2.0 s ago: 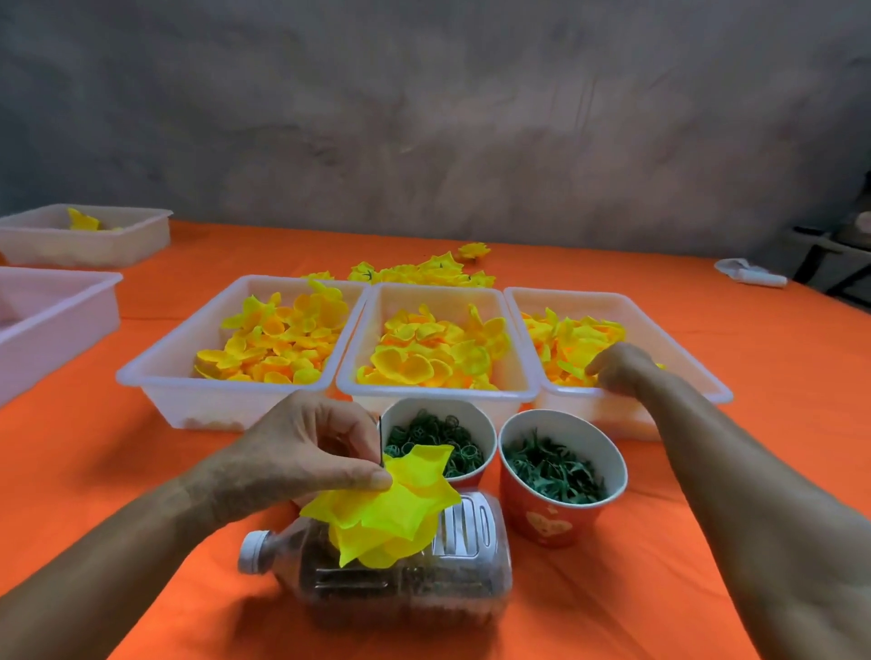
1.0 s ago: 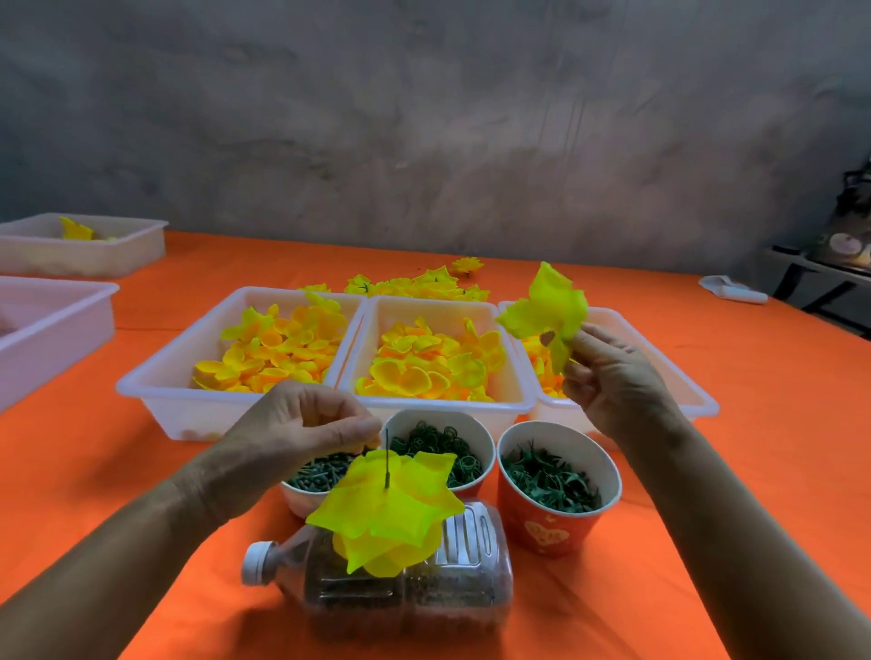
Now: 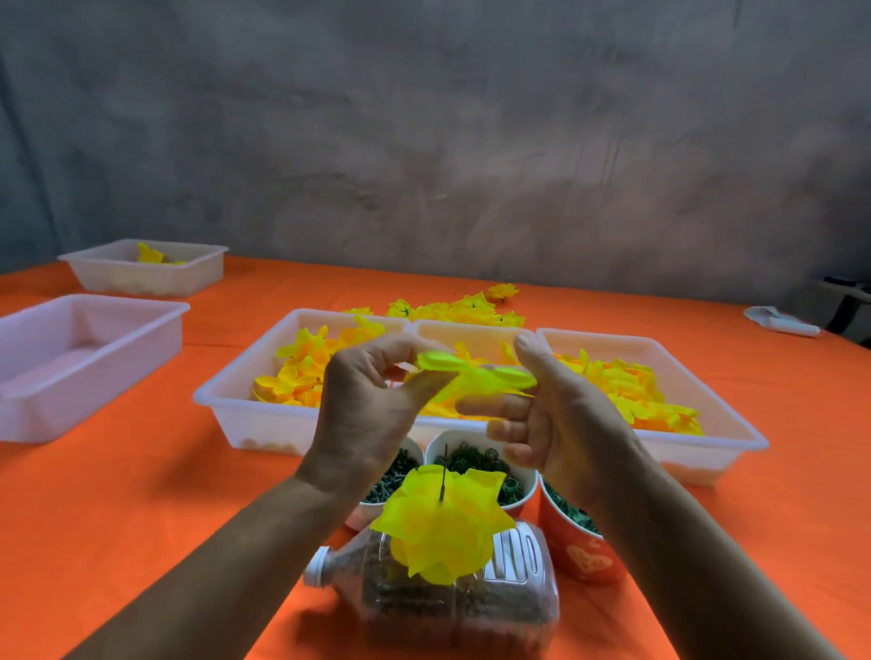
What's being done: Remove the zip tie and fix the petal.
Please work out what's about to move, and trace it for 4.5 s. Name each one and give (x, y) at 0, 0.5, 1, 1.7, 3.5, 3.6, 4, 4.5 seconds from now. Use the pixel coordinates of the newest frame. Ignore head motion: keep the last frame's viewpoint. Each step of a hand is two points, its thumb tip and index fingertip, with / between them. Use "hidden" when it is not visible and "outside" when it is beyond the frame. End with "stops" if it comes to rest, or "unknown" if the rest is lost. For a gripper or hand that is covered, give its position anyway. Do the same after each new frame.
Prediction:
yellow fabric petal layer: (474, 374) (464, 400) (447, 404) (450, 416) (445, 450) (446, 450) (446, 450) (444, 461)
left hand: (462, 363)/(459, 357) (440, 379)/(415, 364) (442, 414)/(432, 377) (450, 425)/(441, 388) unknown
right hand: (503, 343)/(475, 370) (462, 400)/(474, 348) (454, 411)/(472, 367) (448, 432)/(452, 389) (442, 450)/(435, 438) (440, 450)/(433, 437) (439, 451)/(432, 435) (443, 464)/(451, 434)

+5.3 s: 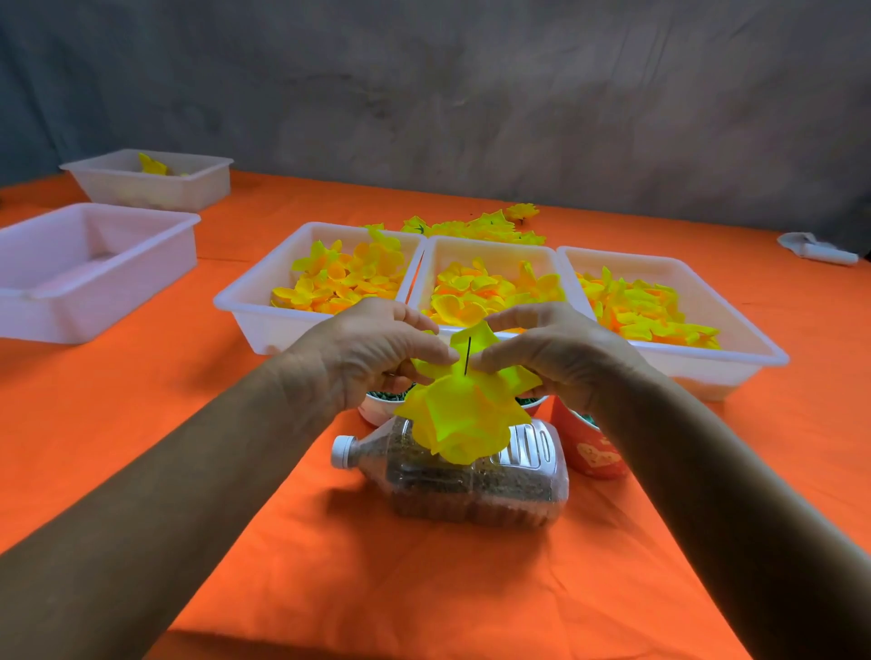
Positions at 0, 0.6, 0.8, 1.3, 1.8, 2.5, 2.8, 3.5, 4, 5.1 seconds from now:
yellow fabric petal layer: (467, 372) (465, 382) (466, 382) (465, 388) (463, 392) (461, 396) (462, 399) hidden hidden hidden
left hand: (458, 360)/(446, 335) (456, 380)/(450, 353) (458, 379)/(453, 350) (458, 387)/(455, 355) (455, 394)/(447, 364) (461, 385)/(470, 373) (466, 393)/(466, 388) (463, 405)/(458, 398) (467, 403)/(468, 392) (471, 393)/(463, 392)
right hand: (462, 367)/(466, 328) (464, 383)/(464, 348) (468, 388)/(470, 355) (462, 391)/(459, 350) (457, 395)/(463, 348) (462, 388)/(460, 382) (462, 397)/(459, 389) (587, 341)/(585, 327) (598, 425)/(584, 417) (504, 331)/(503, 326)

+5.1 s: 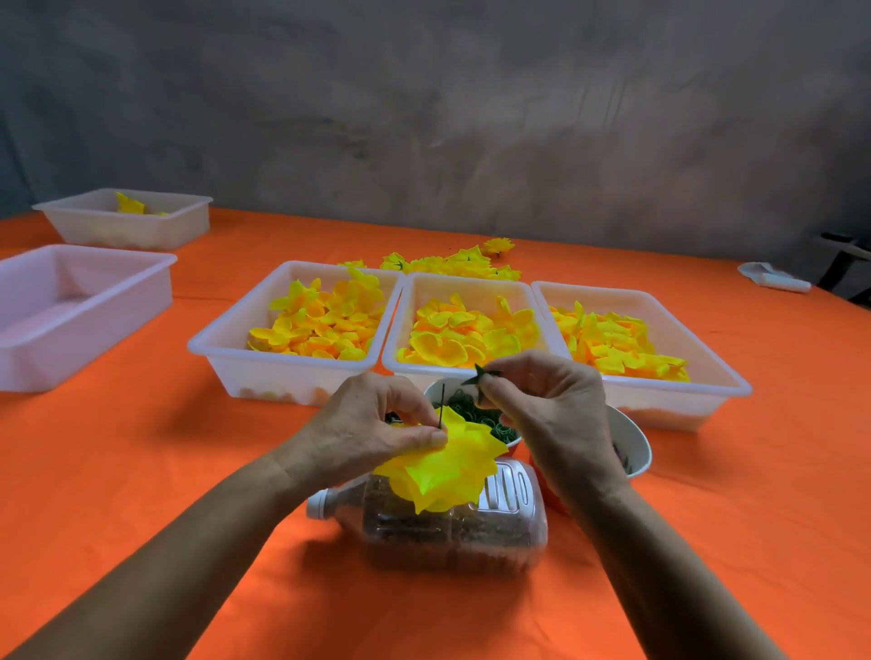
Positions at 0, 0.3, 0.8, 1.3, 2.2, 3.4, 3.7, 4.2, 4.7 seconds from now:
green plastic star-shaped calyx: (480, 376) (439, 373) (436, 389) (434, 392) (437, 388) (440, 434) (440, 431) (438, 434) (437, 444)
left hand: (447, 439)/(439, 438) (450, 430)/(443, 437) (452, 430)/(441, 432) (450, 430)/(437, 436) (452, 428)/(437, 432) (440, 430)/(436, 418) (440, 427)/(439, 418) (436, 428)/(439, 425) (440, 436)/(438, 433)
right hand: (478, 376)/(476, 372) (441, 372)/(431, 366) (442, 389)/(434, 376) (452, 391)/(444, 385) (444, 386)/(443, 368) (454, 430)/(434, 426) (437, 429)/(437, 416) (432, 428)/(433, 428) (429, 440)/(432, 442)

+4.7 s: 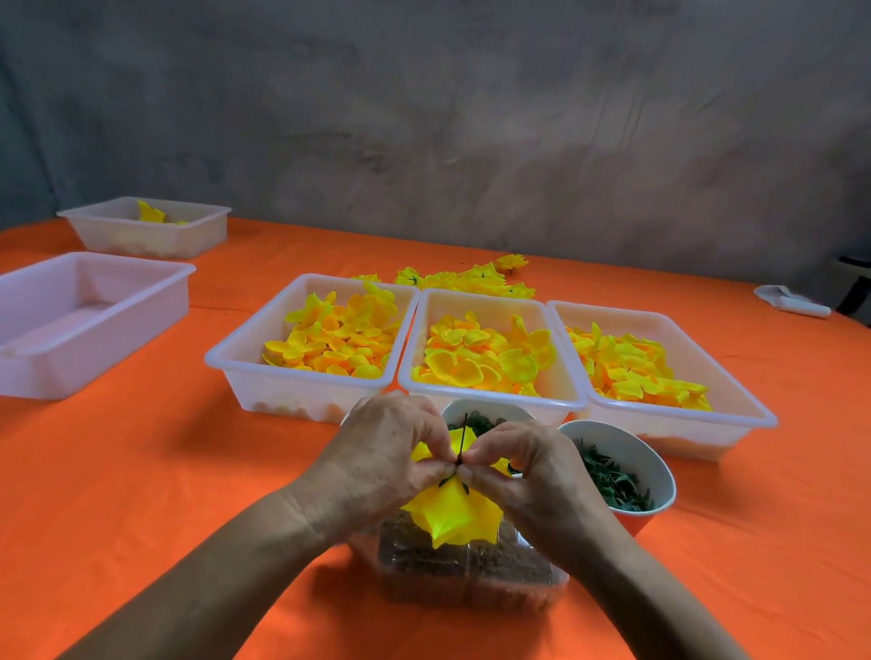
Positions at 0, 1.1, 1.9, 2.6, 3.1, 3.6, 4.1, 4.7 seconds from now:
left hand: (460, 464)/(459, 461) (458, 470)/(453, 466) (457, 466)/(457, 454) (456, 472)/(452, 469) (473, 440)/(464, 448) (475, 441)/(466, 447) (461, 466)/(451, 467) (444, 465)/(459, 460)

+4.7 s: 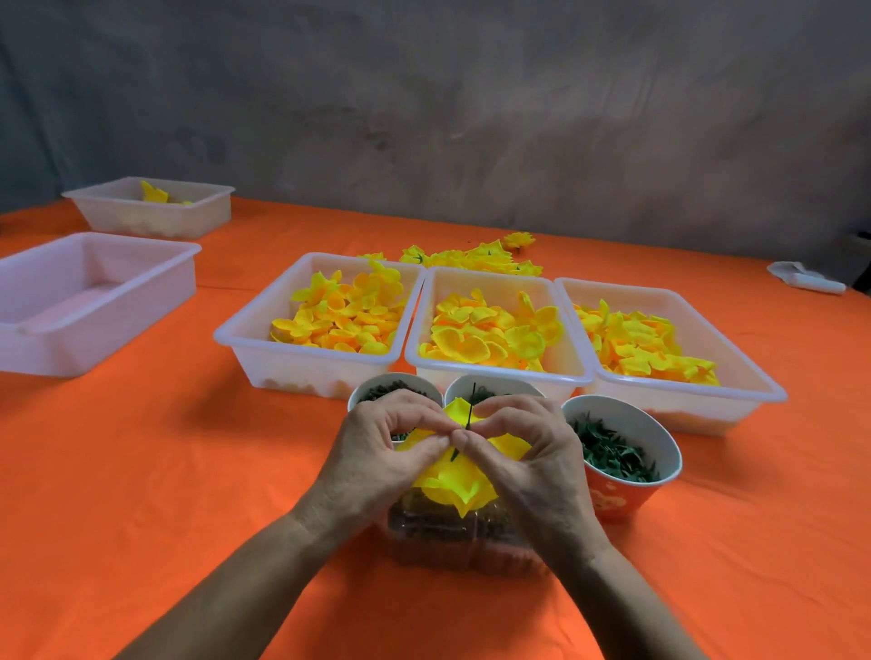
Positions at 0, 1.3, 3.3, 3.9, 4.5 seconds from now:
yellow fabric rose: (461, 465) (462, 427) (534, 339) (519, 324) (508, 327)
green plastic star-shaped calyx: (460, 442) (464, 405) hidden hidden hidden
left hand: (452, 437)/(466, 432) (469, 481)/(461, 447) (512, 319)/(495, 299) (502, 297)/(486, 318) (484, 282)/(472, 288)
right hand: (446, 436)/(459, 440) (458, 386)/(462, 397) (535, 351)/(512, 338) (509, 353)/(502, 340) (489, 353)/(483, 351)

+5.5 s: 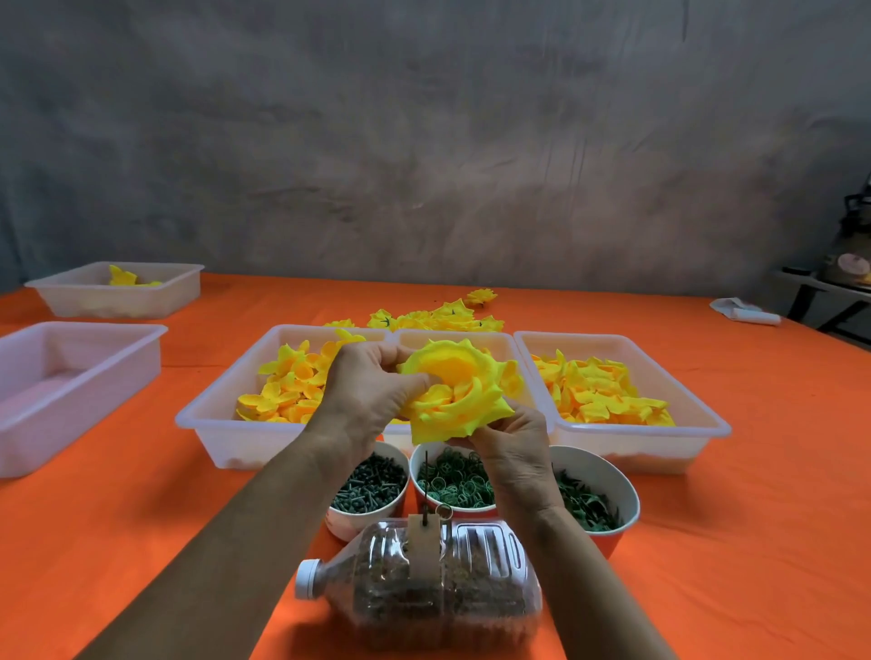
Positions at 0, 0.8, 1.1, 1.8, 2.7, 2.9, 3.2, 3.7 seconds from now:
yellow fabric rose: (455, 388) (461, 393) (466, 379) (479, 379) (471, 374) (471, 364) (481, 329) (457, 298)
left hand: (439, 379)/(436, 368) (441, 383)/(425, 371) (433, 343)/(429, 360) (444, 389)/(441, 393) (448, 389)/(427, 371) (429, 370)/(414, 363) (412, 364)/(410, 360) (409, 358)/(409, 350)
right hand: (443, 413)/(443, 400) (445, 410)/(450, 391) (450, 395)/(455, 381) (461, 402)/(464, 384) (454, 399)/(459, 390) (457, 391)/(463, 379) (470, 352)/(476, 348) (449, 319)/(452, 316)

